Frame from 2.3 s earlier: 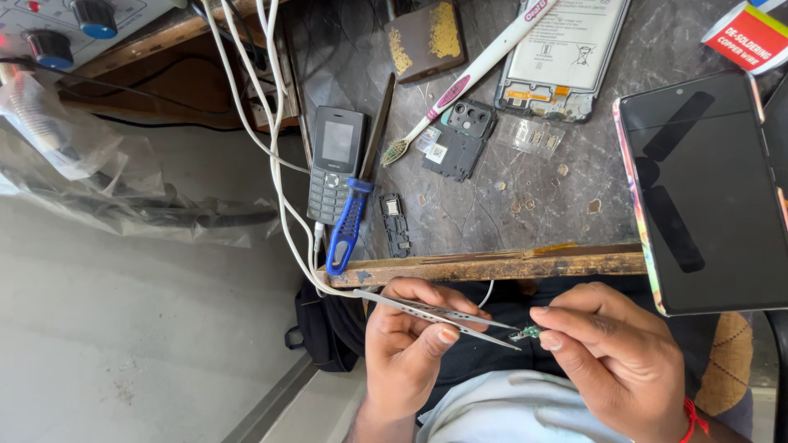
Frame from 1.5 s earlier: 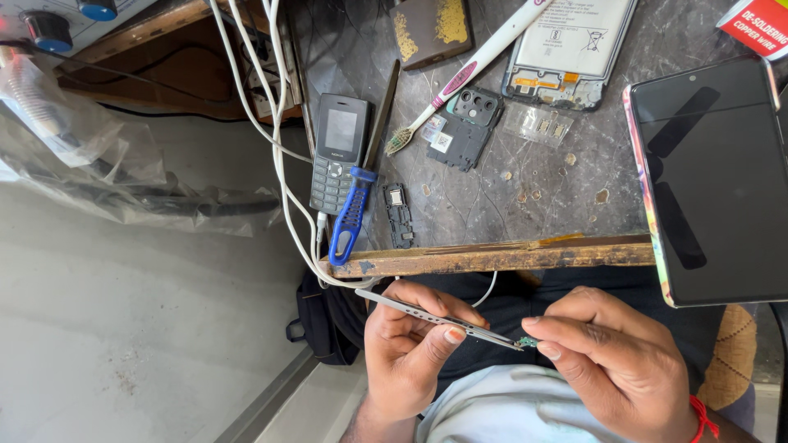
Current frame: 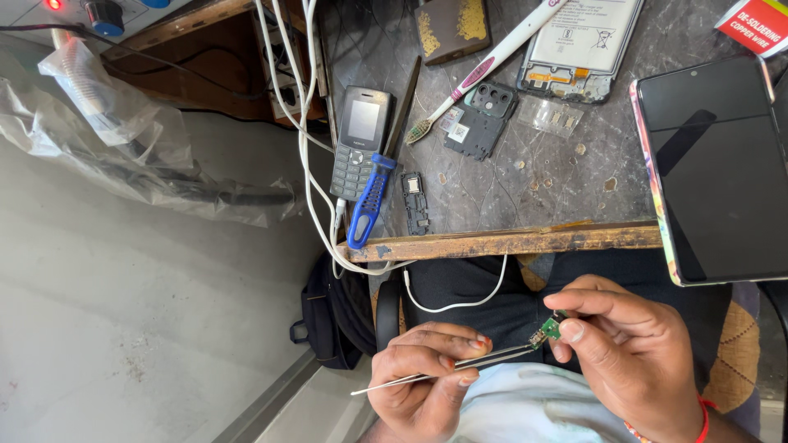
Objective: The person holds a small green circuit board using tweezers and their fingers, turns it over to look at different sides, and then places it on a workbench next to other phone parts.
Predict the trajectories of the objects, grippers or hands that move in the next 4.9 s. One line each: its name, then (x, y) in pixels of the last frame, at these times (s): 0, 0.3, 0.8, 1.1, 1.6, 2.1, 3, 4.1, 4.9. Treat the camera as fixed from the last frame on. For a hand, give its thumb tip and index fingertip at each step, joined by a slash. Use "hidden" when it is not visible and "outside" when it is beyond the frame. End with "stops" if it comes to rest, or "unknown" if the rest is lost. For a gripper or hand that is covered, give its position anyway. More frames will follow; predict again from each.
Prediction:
small green circuit board: (548, 330) (545, 331) (544, 328) (542, 332) (542, 336) (550, 347) (531, 256) stops
metal tweezers: (443, 369) (443, 369) (435, 363) (437, 353) (434, 362) (425, 340) (417, 346) (472, 315) (479, 313)
left hand: (470, 368)/(444, 366) (470, 368)/(445, 366) (460, 364)/(432, 352) (460, 357)/(436, 344) (456, 366)/(431, 354) (432, 350)/(448, 335) (437, 341)/(426, 326) (497, 299)/(476, 299) (498, 303)/(481, 298)
right hand: (571, 329)/(554, 302) (569, 331)/(553, 304) (568, 328)/(557, 301) (566, 337)/(557, 313) (570, 345)/(564, 337) (566, 347)/(573, 361) (544, 271)/(552, 246) (544, 273)/(557, 247) (546, 274)/(558, 249)

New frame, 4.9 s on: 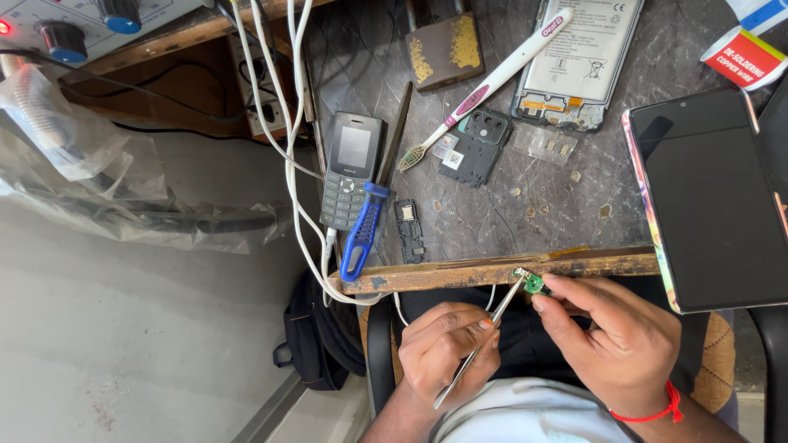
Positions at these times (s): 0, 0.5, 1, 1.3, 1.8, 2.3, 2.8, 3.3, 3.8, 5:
metal tweezers: (479, 342) (475, 345) (473, 345) (457, 343) (465, 334) (469, 337) (478, 347) (478, 340) (480, 342) (488, 348)
left hand: (497, 329)/(480, 327) (495, 335)/(478, 334) (492, 338)/(473, 332) (478, 333)/(460, 327) (477, 327)/(472, 318) (482, 333)/(477, 326) (491, 344)/(480, 341) (491, 337)/(483, 330) (494, 336)/(487, 334) (498, 339)/(492, 344)
right hand: (542, 296)/(554, 271) (542, 294)/(556, 271) (542, 297)/(558, 277) (545, 296)/(557, 273) (543, 297)/(556, 273) (546, 299)/(555, 274) (545, 302)/(554, 277) (538, 302)/(553, 277) (537, 303)/(552, 281) (532, 303)/(548, 288)

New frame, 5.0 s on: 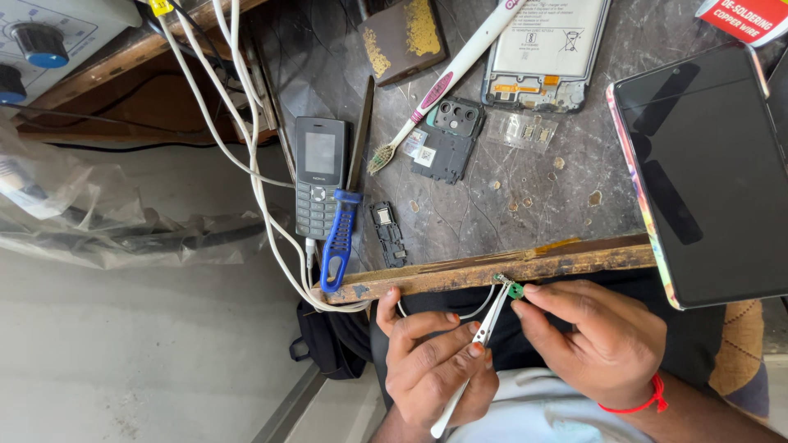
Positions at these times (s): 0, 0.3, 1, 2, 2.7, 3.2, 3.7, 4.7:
small green circuit board: (512, 288) (511, 288) (511, 288) (522, 316) (531, 351) (537, 330) (537, 303) (522, 298)
metal tweezers: (473, 356) (473, 356) (473, 357) (459, 367) (456, 372) (477, 402) (457, 333) (421, 368)
left hand: (485, 344)/(476, 353) (487, 345)/(475, 355) (491, 347)/(474, 351) (474, 377)/(453, 358) (459, 389)/(447, 361) (493, 404)/(472, 390) (469, 316)/(458, 314) (437, 354)/(417, 338)
right hand: (520, 300)/(535, 285) (518, 299)/(533, 285) (517, 300)/(532, 287) (523, 324)/(538, 323) (526, 372)/(556, 376) (545, 343)/(567, 338) (542, 319)/(563, 306) (538, 314)/(545, 295)

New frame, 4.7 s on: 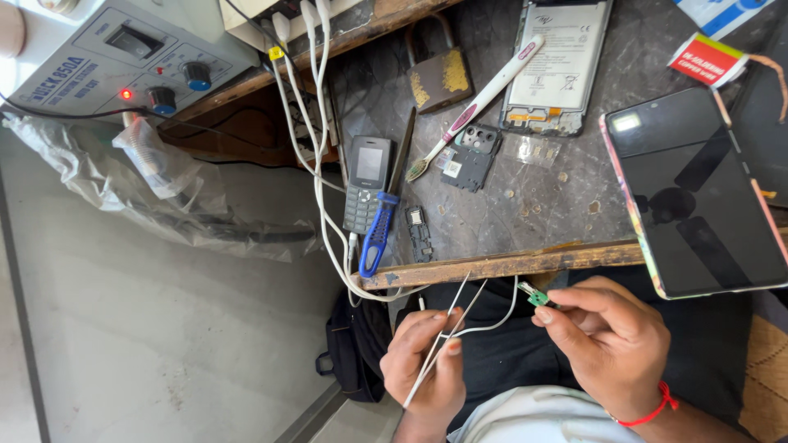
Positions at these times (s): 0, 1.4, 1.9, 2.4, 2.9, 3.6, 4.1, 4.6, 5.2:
small green circuit board: (534, 295) (535, 281) (535, 325) (536, 332) (540, 334) (531, 289) (532, 279) stops
metal tweezers: (441, 341) (494, 345) (460, 359) (461, 353) (463, 356) (484, 363) (488, 347) stops
left hand: (455, 331)/(439, 315) (513, 335)/(495, 328) (477, 374)/(468, 342) (475, 363)/(471, 337) (476, 363)/(468, 338) (498, 359)/(491, 337) (500, 341)/(497, 315) stops
right hand: (548, 312)/(554, 293) (544, 295)/(555, 278) (541, 325)/(554, 325) (543, 336)/(553, 336) (544, 340)/(557, 338) (537, 292)/(544, 296) (538, 281)/(544, 288) stops

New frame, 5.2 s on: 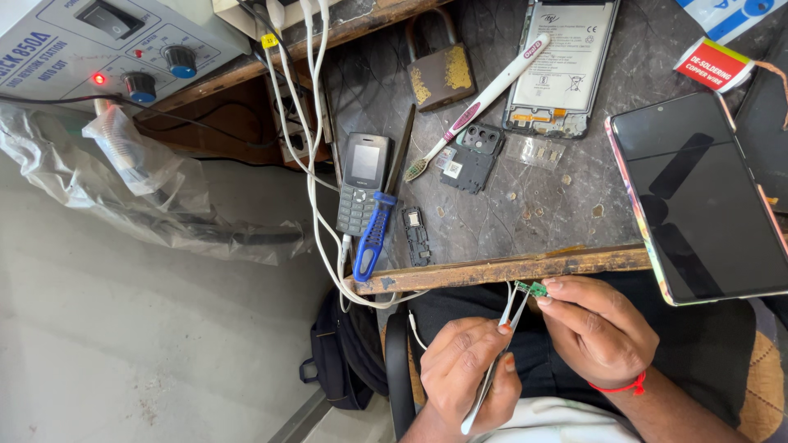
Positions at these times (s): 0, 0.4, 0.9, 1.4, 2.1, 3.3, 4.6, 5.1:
small green circuit board: (533, 289) (533, 287) (528, 282) (531, 281) (530, 278) (527, 284) (521, 389) (521, 393)
metal tweezers: (492, 361) (495, 360) (455, 349) (477, 343) (482, 335) (479, 341) (453, 362) (455, 364)
left hand: (507, 351)/(502, 327) (504, 351)/(499, 329) (474, 343)/(457, 316) (494, 336)/(485, 316) (497, 325)/(491, 306) (493, 331)/(487, 312) (508, 402)/(489, 372) (506, 402)/(492, 378)
right hand: (539, 291)/(546, 298) (537, 290)/(547, 297) (536, 293)/(549, 273) (533, 298)/(546, 267) (534, 290)/(546, 266) (530, 300)/(543, 273) (531, 400)/(536, 365) (533, 405)/(537, 372)

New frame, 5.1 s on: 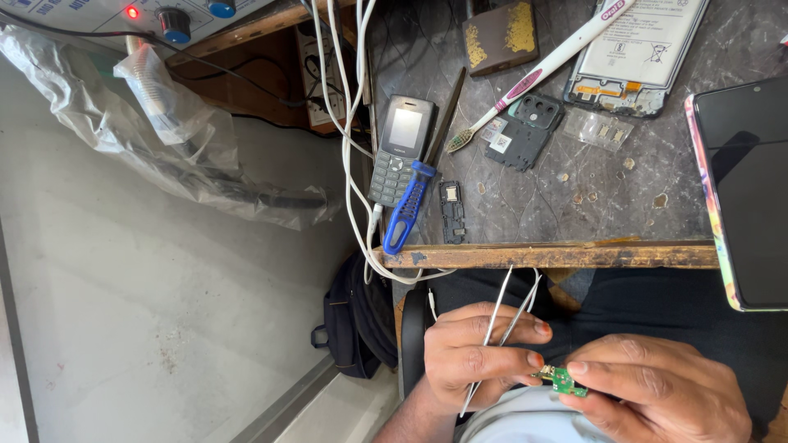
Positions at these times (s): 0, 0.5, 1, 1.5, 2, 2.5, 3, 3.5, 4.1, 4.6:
small green circuit board: (560, 379) (553, 367) (552, 367) (556, 357) (564, 351) (568, 346) (559, 349) stops
metal tweezers: (492, 342) (488, 341) (495, 340) (499, 337) (504, 352) (507, 350) stops
left hand: (545, 386)/(533, 360) (532, 377)/(528, 350) (536, 369)/(529, 360) (546, 361)/(536, 348) (553, 358)/(545, 345) (544, 353)/(540, 346) stops
right hand: (569, 392)/(579, 359) (571, 385)/(579, 360) (571, 384)/(564, 353) (576, 375)/(569, 342) (584, 357)/(582, 347) (563, 357)/(562, 324) (568, 351)/(563, 331) (568, 356)/(571, 339) stops

